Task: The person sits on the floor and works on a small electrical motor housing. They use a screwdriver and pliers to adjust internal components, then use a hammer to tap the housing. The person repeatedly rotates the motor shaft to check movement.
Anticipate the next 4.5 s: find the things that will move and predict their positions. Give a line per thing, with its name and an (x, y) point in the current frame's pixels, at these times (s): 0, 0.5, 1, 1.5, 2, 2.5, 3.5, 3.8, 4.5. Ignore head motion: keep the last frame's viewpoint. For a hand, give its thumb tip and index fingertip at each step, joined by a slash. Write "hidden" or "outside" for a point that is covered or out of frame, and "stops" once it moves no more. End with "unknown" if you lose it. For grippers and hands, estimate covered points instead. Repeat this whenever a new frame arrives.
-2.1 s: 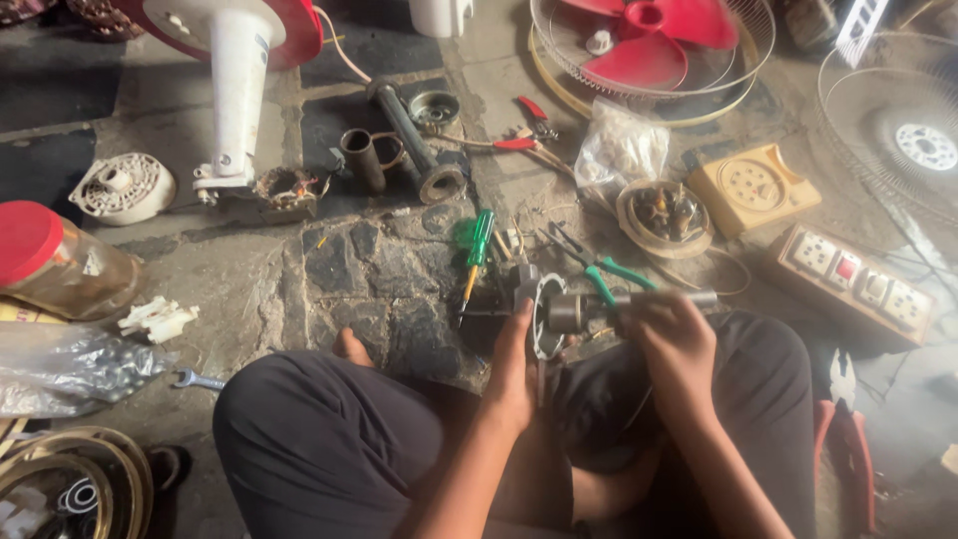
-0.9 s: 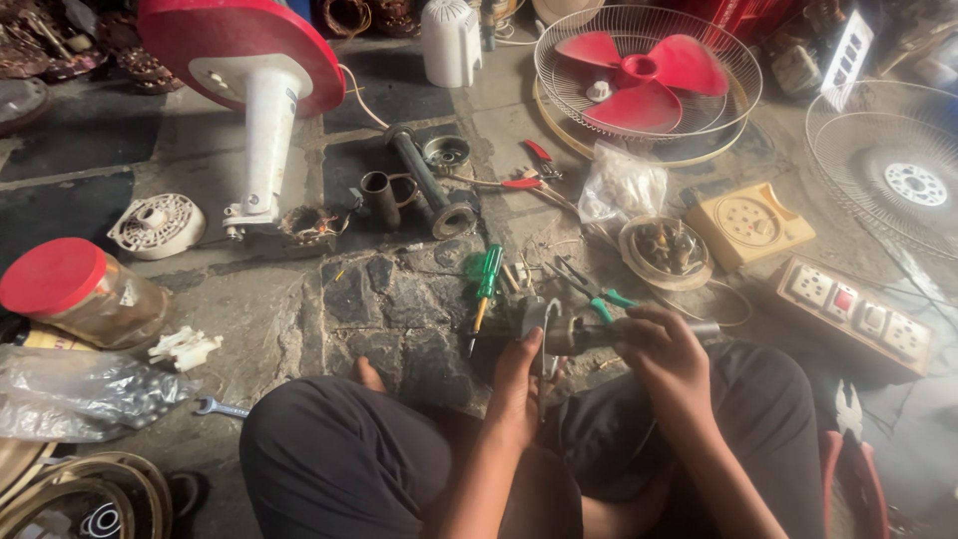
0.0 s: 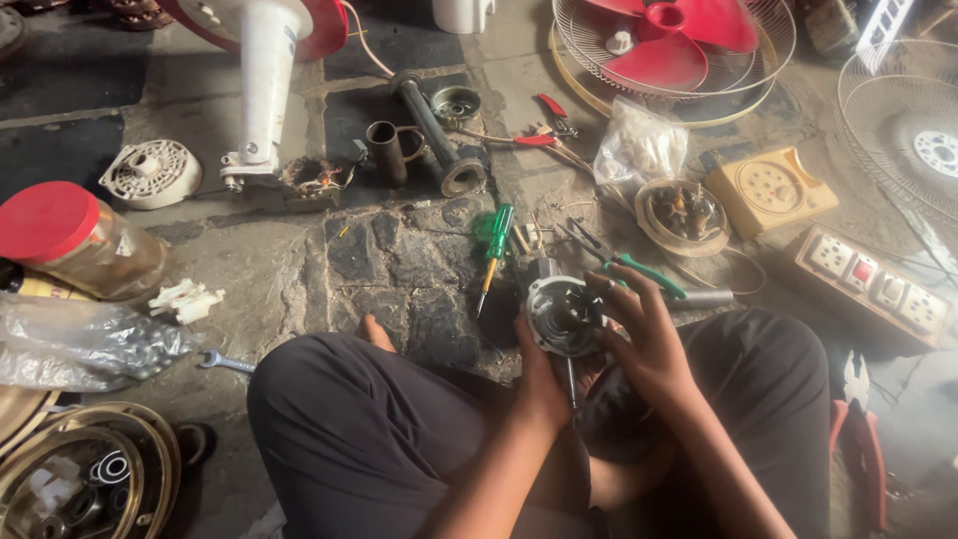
grey metal motor housing: (560, 316) (561, 313) (554, 310) (550, 309) (541, 298) (559, 292) (535, 289) (522, 281) (490, 266)
motor rotor with shaft: (573, 311) (579, 310) (576, 306) (572, 313) (566, 306) (587, 304) (598, 334) (597, 332) (590, 315)
left hand: (515, 296)/(585, 295) (520, 298)/(588, 292) (508, 300)/(576, 287) (510, 304)/(564, 288) (536, 294)/(536, 281) (577, 300)/(554, 267) (529, 275)/(517, 261) (506, 272)/(492, 262) (435, 270)/(468, 245)
right hand: (597, 335)/(614, 268) (592, 349)/(634, 272) (592, 351)/(620, 265) (606, 346)/(624, 292) (620, 321)/(610, 301) (608, 311)/(590, 302) (588, 349)/(609, 315) (599, 347)/(609, 327) (620, 345)/(606, 319)

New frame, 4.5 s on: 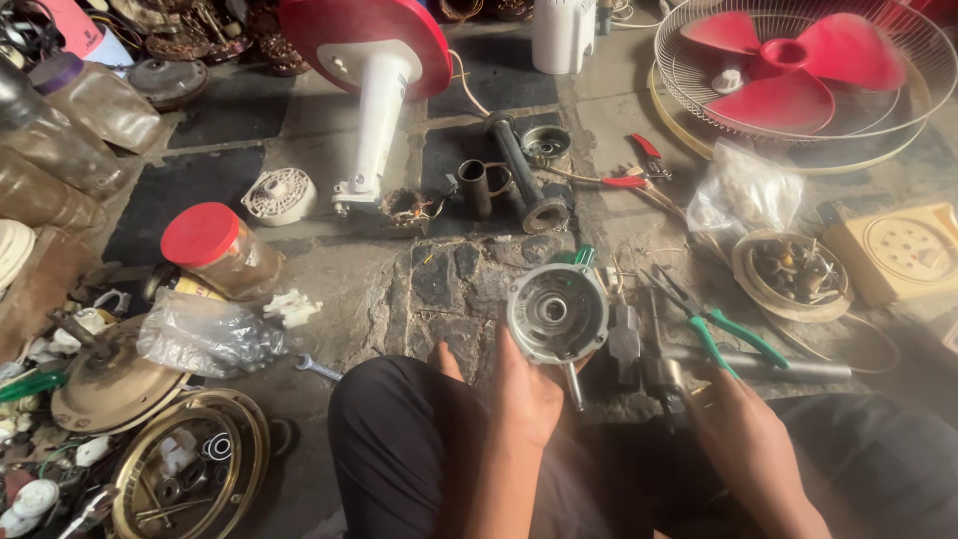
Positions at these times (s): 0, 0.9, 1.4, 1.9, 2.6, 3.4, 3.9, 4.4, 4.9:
grey metal motor housing: (557, 313) (584, 333) (586, 334) (586, 333) (586, 339) (523, 327) (541, 347) (618, 358) (634, 373)
motor rotor with shaft: (666, 376) (661, 375) (660, 375) (659, 377) (659, 375) (676, 304) (704, 286) stops
steel hammer: (718, 364) (718, 364) (718, 364) (718, 364) (718, 364) (718, 364) (724, 353) (780, 344) (789, 354)
left hand: (499, 312)/(536, 289) (577, 328)/(570, 313) (580, 329)/(572, 311) (580, 331)/(574, 312) (581, 338)/(571, 318) (484, 301)/(506, 300) (511, 309)/(512, 317) (653, 304)/(640, 310) (660, 327)/(644, 318)
right hand: (699, 415)/(684, 383) (679, 402)/(692, 380) (679, 404)/(693, 381) (676, 404)/(690, 382) (678, 407)/(689, 382) (670, 338)/(689, 292) (607, 370)/(622, 295) (640, 324)/(665, 275) (668, 334)/(685, 285)

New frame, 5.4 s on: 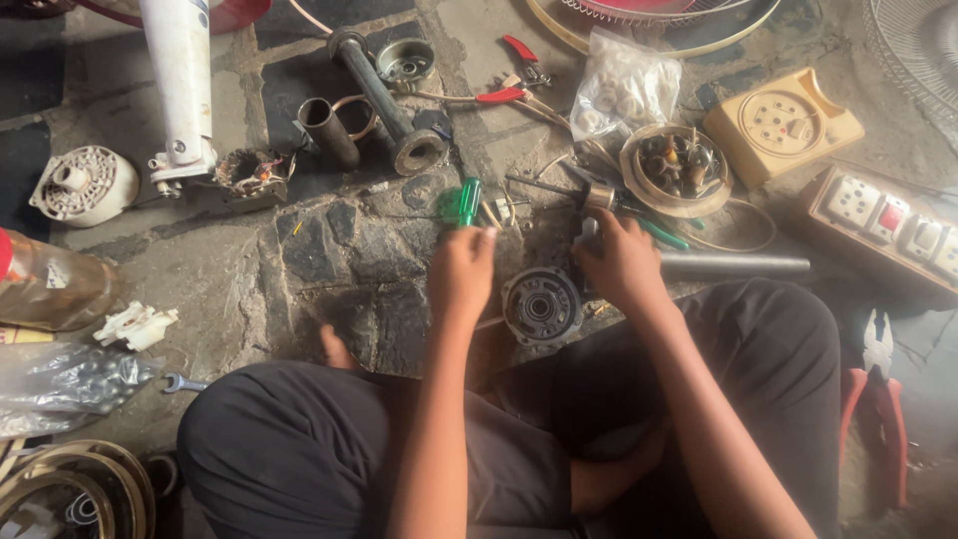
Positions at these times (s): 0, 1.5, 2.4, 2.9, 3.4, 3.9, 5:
grey metal motor housing: (542, 307) (443, 305) (418, 349) stops
green-handled screwdriver: (467, 214) (467, 214) (528, 236) (563, 315) (547, 315) (524, 283) (490, 337)
left hand: (501, 228)/(492, 243) (380, 346)/(385, 294) (355, 358)/(326, 337) (348, 362)/(318, 340) (352, 357)/(377, 310) (426, 353)/(354, 350) (360, 357)/(390, 306)
right hand: (577, 246)/(590, 204) (464, 290)/(432, 257) (511, 264)/(500, 256) (514, 340)/(506, 326) (498, 343)/(491, 327) (481, 337)/(497, 275) (469, 367)/(467, 328)

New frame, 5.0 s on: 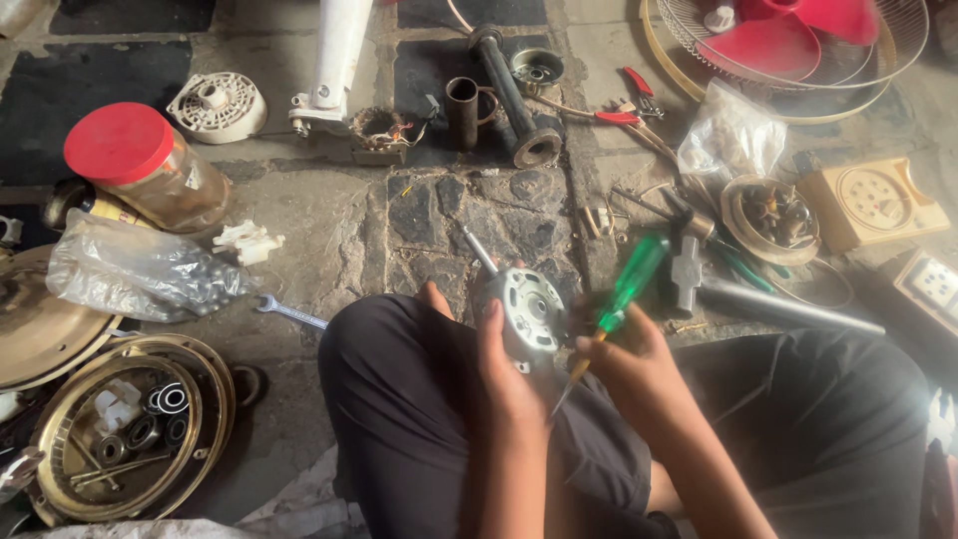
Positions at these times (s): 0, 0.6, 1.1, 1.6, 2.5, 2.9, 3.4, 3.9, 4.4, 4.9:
green-handled screwdriver: (611, 317) (592, 317) (581, 309) (574, 316) (648, 243) (576, 290) (576, 283) (566, 293) (592, 279) (575, 280)
left hand: (485, 308)/(510, 271) (504, 311)/(488, 265) (511, 308)/(498, 264) (513, 300)/(495, 266) (522, 296)/(502, 267) (527, 300)/(504, 268) (528, 300)/(503, 268) (538, 301)/(500, 269) (544, 299)/(503, 268) (545, 300)/(508, 267)
right hand: (583, 342)/(580, 308) (576, 335)/(581, 343) (568, 334)/(578, 319) (568, 341)/(584, 315) (629, 267)/(634, 248) (560, 316)/(575, 307) (560, 315)/(580, 304) (560, 324)/(568, 296) (572, 321)/(584, 281) (570, 313)/(583, 290)

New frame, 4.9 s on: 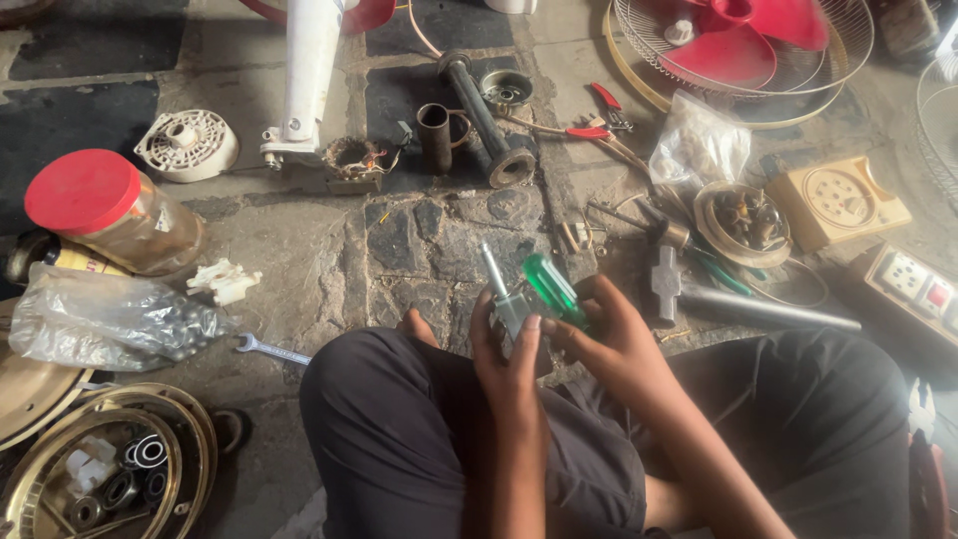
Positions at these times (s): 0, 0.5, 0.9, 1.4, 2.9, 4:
grey metal motor housing: (519, 329) (533, 332) (532, 333) (548, 339) (549, 330) (548, 329)
green-handled screwdriver: (560, 298) (582, 277) (571, 290) (608, 289) (584, 282) (600, 273)
left hand: (530, 322)/(491, 289) (537, 321)/(511, 285) (546, 334)/(518, 292) (563, 341)/(536, 296) (568, 334)/(535, 290) (568, 334)/(531, 293)
right hand: (557, 332)/(568, 307) (570, 303)/(566, 306) (561, 313)/(564, 326) (587, 329)/(580, 300) (568, 308)/(585, 295) (585, 312)/(597, 256)

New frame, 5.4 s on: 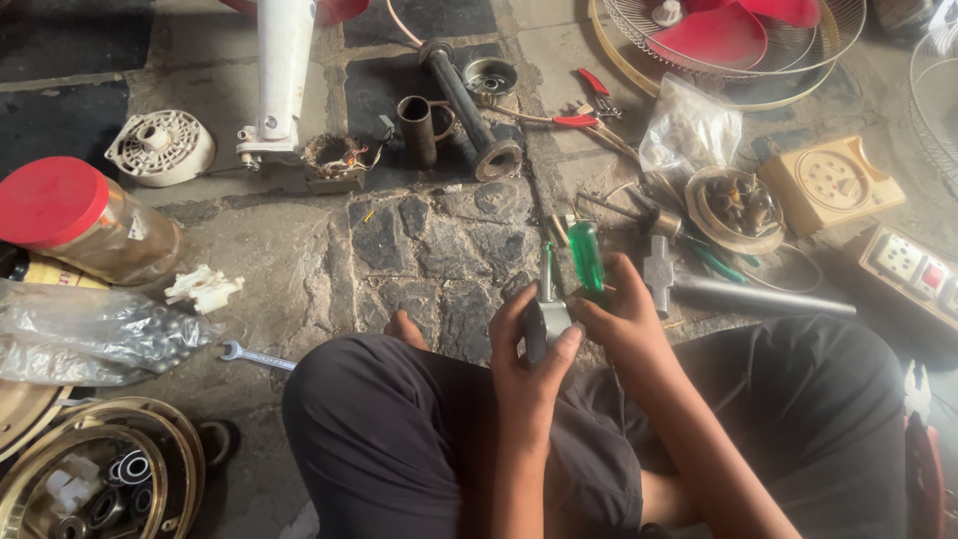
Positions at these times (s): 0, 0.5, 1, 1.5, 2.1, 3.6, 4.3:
grey metal motor housing: (549, 328) (543, 327) (541, 324) (540, 325) (526, 344) (594, 294) (568, 280)
green-handled screwdriver: (588, 268) (577, 271) (575, 278) (591, 268) (769, 325) (761, 307) (755, 308)
left hand: (571, 334)/(536, 289) (564, 335)/(528, 289) (561, 334)/(524, 288) (558, 332)/(519, 287) (497, 330)/(511, 313) (585, 299)/(542, 287) (542, 275)/(518, 262)
right hand: (574, 302)/(584, 270) (571, 303)/(582, 274) (567, 299)/(578, 270) (582, 297)/(595, 264) (747, 299)/(740, 301) (784, 303)/(838, 272) (782, 301)/(836, 269)

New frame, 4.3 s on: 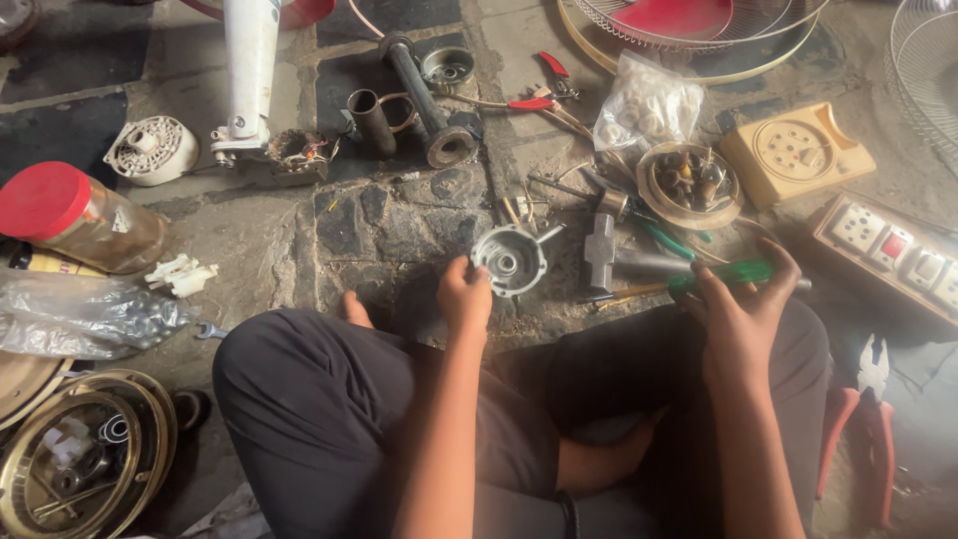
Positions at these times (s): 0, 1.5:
grey metal motor housing: (509, 260) (486, 243)
left hand: (483, 256)/(464, 245) (441, 222)/(432, 224)

